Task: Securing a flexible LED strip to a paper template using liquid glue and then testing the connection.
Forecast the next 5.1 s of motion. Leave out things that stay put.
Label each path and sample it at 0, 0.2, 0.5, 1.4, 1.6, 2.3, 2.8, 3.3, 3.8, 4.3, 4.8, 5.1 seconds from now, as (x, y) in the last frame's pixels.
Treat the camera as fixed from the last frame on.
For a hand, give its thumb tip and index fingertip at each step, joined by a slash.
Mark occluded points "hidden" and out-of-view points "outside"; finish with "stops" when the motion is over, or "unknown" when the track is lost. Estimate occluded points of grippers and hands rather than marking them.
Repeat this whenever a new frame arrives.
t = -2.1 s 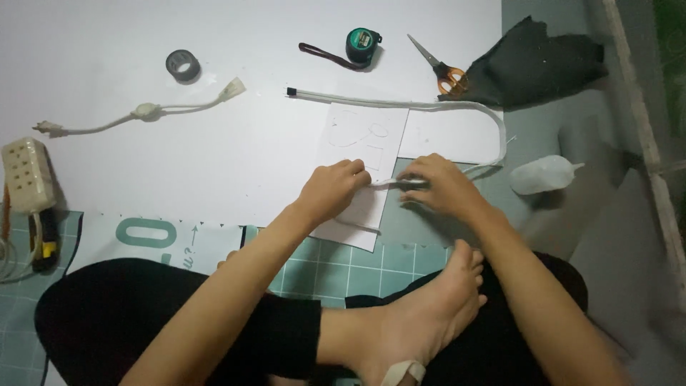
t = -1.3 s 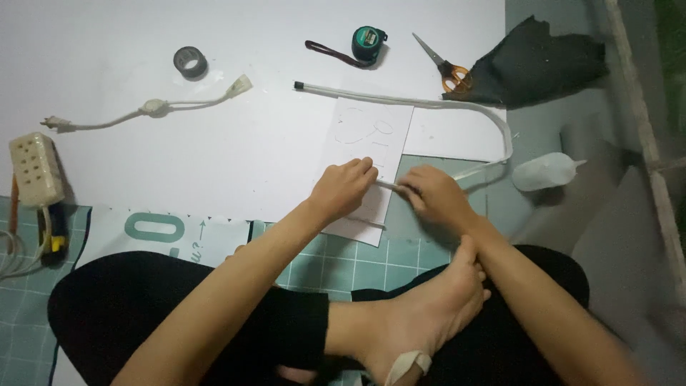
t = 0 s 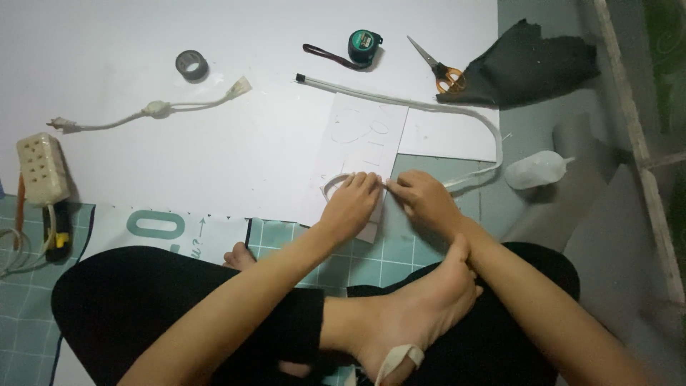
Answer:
left hand: (368, 196)/(380, 180) (377, 198)/(383, 175) (390, 147)/(377, 112) (392, 147)/(386, 111) (388, 142)/(370, 105) (386, 137)/(369, 104) (333, 168)/(335, 158) (361, 180)/(366, 180) (369, 190)/(367, 189) (354, 186)/(362, 178) (332, 176)/(340, 170) (332, 177)/(339, 172)
right hand: (394, 188)/(389, 190) (394, 186)/(390, 190) (393, 190)/(392, 194) (391, 190)/(388, 195) (394, 194)/(387, 191) (390, 192)/(383, 187) (391, 189)/(388, 191) (389, 189)/(387, 193) (402, 181)/(400, 178) (393, 181)/(388, 180) (388, 186)/(382, 190) (386, 183)/(382, 187)

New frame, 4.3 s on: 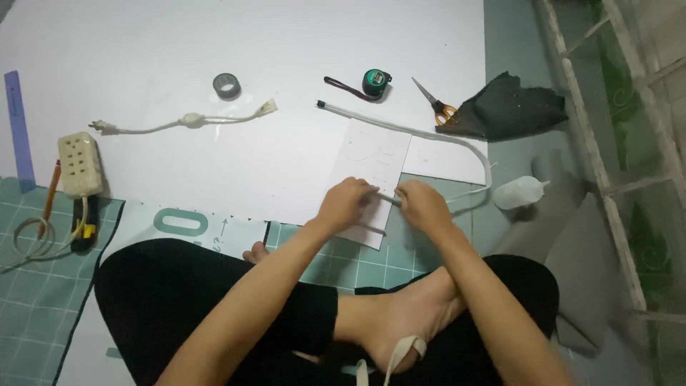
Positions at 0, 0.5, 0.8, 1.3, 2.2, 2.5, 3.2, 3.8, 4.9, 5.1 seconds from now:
left hand: (367, 199)/(374, 193) (346, 191)/(353, 185) (346, 192)/(352, 187) (346, 191)/(352, 189) (341, 193)/(347, 188) (348, 190)/(355, 185) (359, 187)/(362, 185) (332, 167)/(339, 166) (378, 233)/(375, 218) (378, 236)/(376, 219)
right hand: (401, 197)/(396, 195) (397, 201)/(392, 204) (395, 198)/(391, 202) (402, 199)/(397, 187) (408, 194)/(405, 185) (402, 183)/(405, 184) (408, 180)/(401, 185) (412, 178)/(401, 179) (407, 179)/(398, 172) (404, 188)/(392, 175)

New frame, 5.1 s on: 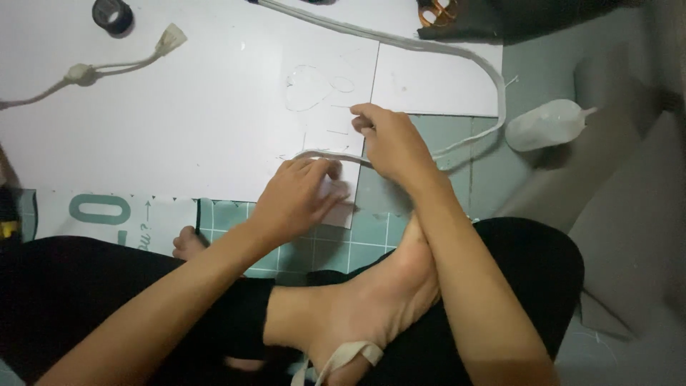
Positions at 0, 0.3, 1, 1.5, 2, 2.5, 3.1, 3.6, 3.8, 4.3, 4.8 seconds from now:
white flexible LED strip: (502, 99) (499, 97) (493, 99) (496, 95) (500, 100) (502, 96) (503, 94) (497, 90) (495, 84) (496, 80) (504, 80)
left hand: (341, 196)/(337, 175) (343, 206)/(343, 174) (337, 211)/(339, 167) (310, 152)/(311, 143) (324, 196)/(339, 171) (326, 174)/(334, 160) (312, 136)/(315, 132) (312, 135)/(318, 130) (316, 135)/(323, 132) (325, 138)/(330, 139) (302, 133)/(308, 127)
right hand: (369, 129)/(354, 110) (372, 129)/(357, 106) (383, 135)/(363, 99) (368, 110)/(375, 91) (365, 97)/(362, 94) (360, 99)/(365, 101) (366, 98)/(356, 99) (375, 112)/(364, 110) (388, 121)/(386, 117) (427, 92)/(413, 83) (408, 95)/(397, 83)

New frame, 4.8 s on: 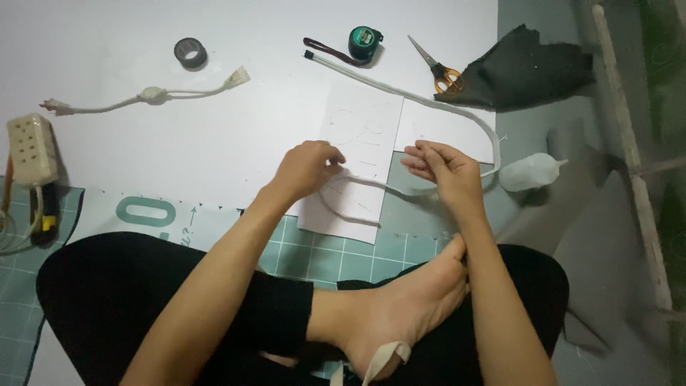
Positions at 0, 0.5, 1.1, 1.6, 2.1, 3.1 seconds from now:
left hand: (335, 170)/(340, 166) (327, 186)/(330, 176) (338, 211)/(355, 179) (348, 223)/(372, 171) (355, 224)/(374, 170) (316, 177)/(313, 174)
right hand: (430, 150)/(421, 141) (421, 149)/(419, 156) (420, 159)/(415, 148) (420, 154)/(418, 156) (424, 146)/(416, 144) (442, 138)/(437, 128)

